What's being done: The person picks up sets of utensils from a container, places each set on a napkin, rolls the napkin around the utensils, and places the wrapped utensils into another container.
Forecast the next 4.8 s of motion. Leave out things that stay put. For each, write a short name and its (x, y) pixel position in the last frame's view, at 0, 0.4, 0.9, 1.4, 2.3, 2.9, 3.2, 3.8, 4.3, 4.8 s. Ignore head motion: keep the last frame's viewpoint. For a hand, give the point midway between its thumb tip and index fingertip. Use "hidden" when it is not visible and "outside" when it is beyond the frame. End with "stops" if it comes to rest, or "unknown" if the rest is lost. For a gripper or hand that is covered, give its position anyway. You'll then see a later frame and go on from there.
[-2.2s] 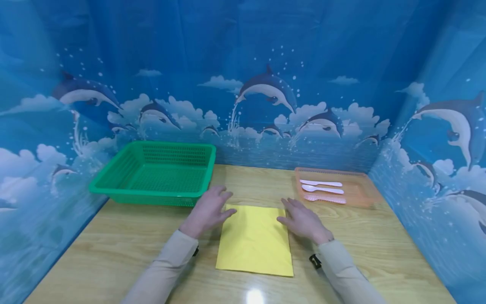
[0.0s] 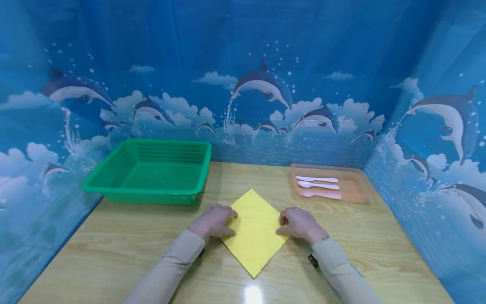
white plastic fork: (320, 195) (320, 195) (320, 195) (320, 195) (320, 195) (320, 195) (320, 195) (308, 192) (307, 191) (311, 187)
left hand: (234, 226) (236, 228) (237, 228) (253, 215) (287, 202) (297, 199) stops
right hand: (279, 230) (280, 231) (282, 228) (285, 212) (315, 184) (315, 185) (312, 184) (309, 183) (307, 187) (305, 184)

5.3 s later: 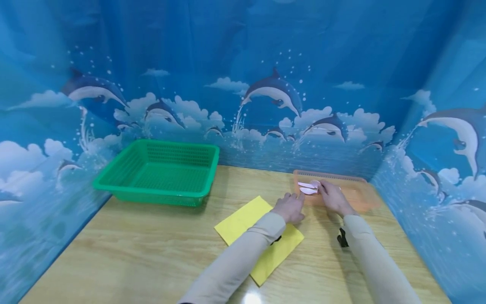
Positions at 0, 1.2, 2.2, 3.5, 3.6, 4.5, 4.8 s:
white plastic fork: (325, 192) (322, 177) (292, 188) (262, 211) stops
left hand: (304, 205) (275, 209) (247, 220) (239, 232) stops
right hand: (318, 187) (309, 169) (287, 173) (259, 200) stops

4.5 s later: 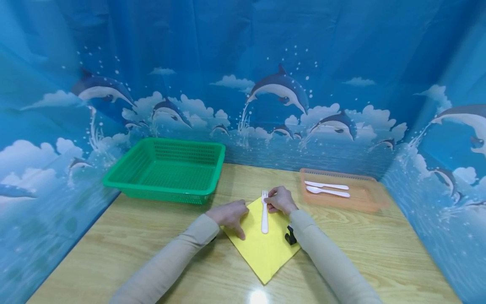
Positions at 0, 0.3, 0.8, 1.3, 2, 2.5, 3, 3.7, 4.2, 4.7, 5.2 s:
left hand: (244, 230) (244, 230) (244, 230) (250, 216) (273, 202) (288, 203) (301, 201) (308, 204) stops
right hand: (265, 201) (265, 199) (269, 198) (276, 198) (292, 186) (312, 183) (324, 189) (317, 190) (318, 194) (318, 194) (316, 188)

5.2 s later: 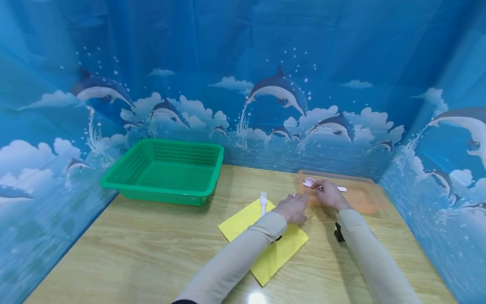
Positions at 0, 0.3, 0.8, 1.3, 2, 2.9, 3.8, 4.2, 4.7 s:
white plastic spoon: (321, 187) (320, 185) (318, 179) (313, 177) (306, 176) (289, 188) (277, 209) (273, 214) (272, 214)
left hand: (307, 206) (307, 206) (307, 206) (302, 207) (290, 207) (269, 206) (250, 231) stops
right hand: (314, 190) (315, 182) (310, 172) (307, 172) (301, 167) (283, 180) (273, 200) (270, 204) (269, 206)

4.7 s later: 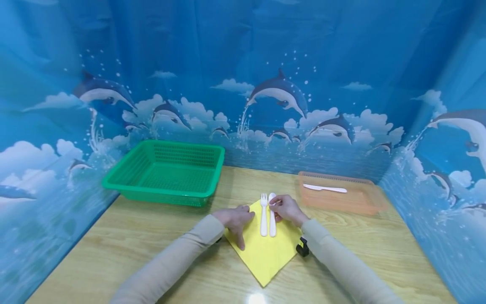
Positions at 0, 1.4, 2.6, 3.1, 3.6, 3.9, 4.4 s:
white plastic spoon: (273, 215) (272, 216) (272, 203) stops
left hand: (248, 234) (249, 233) (259, 226) (273, 220) (289, 211) (295, 210) (303, 208)
right hand: (269, 207) (269, 209) (284, 198) (302, 188) (313, 190) stops

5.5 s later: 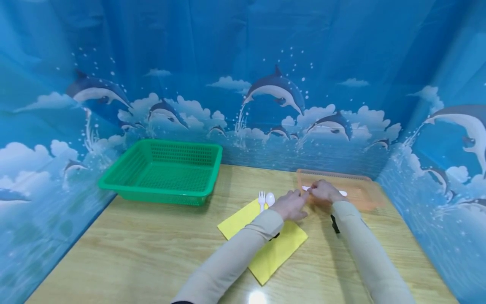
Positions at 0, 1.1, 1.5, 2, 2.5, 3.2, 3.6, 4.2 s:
white plastic knife: (325, 191) (324, 190) (323, 189) (317, 182) (314, 173) (312, 161) (308, 164) (287, 179)
left hand: (309, 203) (309, 209) (310, 208) (309, 208) (303, 205) (280, 207) (267, 212) (244, 226)
right hand: (309, 191) (312, 197) (310, 195) (308, 179) (309, 169) (308, 156) (308, 152) (284, 164)

